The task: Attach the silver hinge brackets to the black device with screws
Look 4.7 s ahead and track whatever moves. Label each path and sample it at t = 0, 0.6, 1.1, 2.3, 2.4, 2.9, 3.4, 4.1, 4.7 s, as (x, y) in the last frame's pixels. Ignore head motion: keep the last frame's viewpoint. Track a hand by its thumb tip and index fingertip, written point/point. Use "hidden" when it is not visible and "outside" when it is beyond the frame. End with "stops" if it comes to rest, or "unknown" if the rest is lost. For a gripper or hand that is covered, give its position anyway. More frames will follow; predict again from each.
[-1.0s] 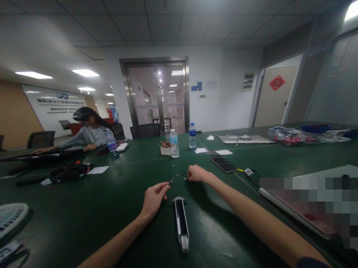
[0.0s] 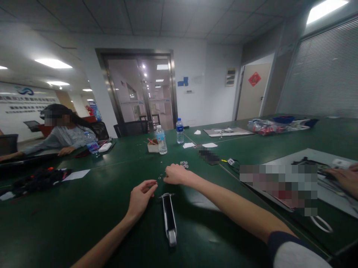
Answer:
left hand: (158, 186)/(157, 182) (159, 186)/(158, 184) (157, 187)/(157, 184) (143, 182)/(141, 180) (146, 182)/(143, 180) (155, 184)/(152, 183) (156, 187)/(154, 184) stops
right hand: (166, 179)/(169, 177) (156, 184)/(160, 187) (157, 185)/(157, 189) (155, 192)/(154, 192) (158, 190)/(158, 189) (162, 184)/(161, 182) (157, 186)/(158, 184) (154, 185)/(154, 182) (171, 172)/(168, 172)

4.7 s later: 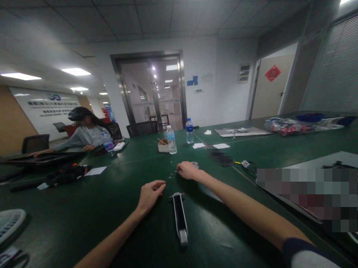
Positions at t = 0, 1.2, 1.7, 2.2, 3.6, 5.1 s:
right hand: (181, 172)/(178, 172) (167, 186)/(164, 178) (165, 185)/(164, 179) (176, 174)/(172, 173) (181, 179)/(179, 179) (161, 183)/(161, 183)

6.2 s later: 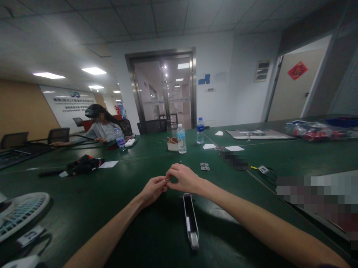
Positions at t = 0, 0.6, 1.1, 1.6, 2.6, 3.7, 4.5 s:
left hand: (168, 181)/(170, 181) (166, 181)/(168, 180) (165, 180)/(167, 183) (166, 181)/(168, 181) (178, 198)/(180, 197) stops
right hand: (169, 183)/(168, 180) (165, 184)/(167, 180) (166, 182)/(167, 181) (165, 183)/(167, 180) (198, 197)/(194, 199) stops

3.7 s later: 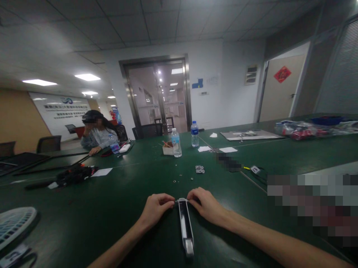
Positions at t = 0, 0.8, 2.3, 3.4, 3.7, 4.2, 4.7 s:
right hand: (190, 201)/(188, 203) (190, 201)/(188, 203) (191, 202)/(189, 204) (190, 203)/(188, 205) (190, 202)/(188, 204) (194, 191)/(192, 192) (197, 171)/(197, 170)

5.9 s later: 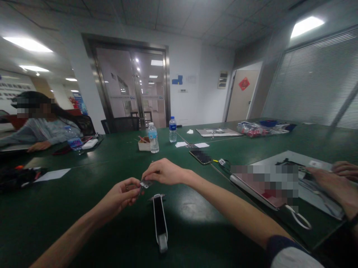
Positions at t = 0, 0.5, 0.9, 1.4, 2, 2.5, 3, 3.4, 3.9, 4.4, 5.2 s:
silver hinge bracket: (141, 190) (136, 203) (137, 202) (143, 203) (144, 205) (146, 207) stops
silver hinge bracket: (146, 184) (177, 200) (172, 198) (171, 199) stops
small metal washer: (149, 179) (149, 179) (149, 179) (149, 179) (149, 179) (149, 179) (149, 179) (149, 179) (149, 179) (149, 186) (148, 200)
small metal washer: (156, 172) (156, 172) (156, 172) (156, 172) (156, 172) (156, 172) (156, 172) (156, 172) hidden hidden (165, 194)
left hand: (143, 191)/(141, 188) (139, 209)/(141, 203) (143, 204)/(143, 201) (146, 204)/(146, 201) (147, 207)/(147, 204) (147, 204)/(149, 203) (147, 203)/(149, 204) (148, 202)/(151, 203) (147, 186)/(148, 181) (143, 188)/(143, 188) (150, 203)/(150, 202)
right hand: (148, 178)/(143, 181) (178, 197)/(174, 199) (174, 195)/(169, 197) (170, 196)/(165, 196) (168, 195)/(166, 195) (168, 198)/(168, 198) (167, 200)/(168, 199) (174, 176)/(169, 172) (160, 174)/(156, 169) (165, 174)/(162, 176) (169, 192)/(166, 197)

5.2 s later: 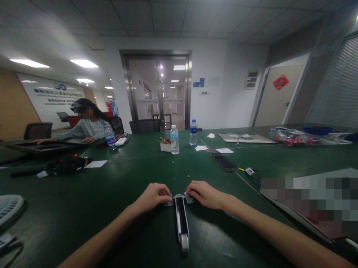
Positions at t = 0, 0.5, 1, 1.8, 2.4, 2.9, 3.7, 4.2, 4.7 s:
small metal nut: (189, 176) (189, 176) (189, 176) (189, 176) (189, 176) hidden hidden (187, 193) (186, 194)
small metal nut: (173, 162) (173, 162) (173, 162) (173, 162) (173, 162) (172, 161) (165, 184) (166, 192) (169, 195)
left hand: (172, 199)/(171, 198) (169, 202)/(172, 198) (172, 199)/(172, 197) (173, 199)/(173, 196) (169, 193)/(169, 190) (158, 183)/(159, 184) (171, 187)/(171, 186) (167, 195)/(167, 194) (169, 196)/(169, 197)
right hand: (191, 193)/(187, 196) (190, 196)/(186, 197) (189, 199)/(186, 198) (188, 198)/(186, 198) (190, 179)/(188, 175) (174, 161)/(173, 162) (168, 186)/(169, 183) (190, 195)/(189, 196) (190, 197)/(186, 197)

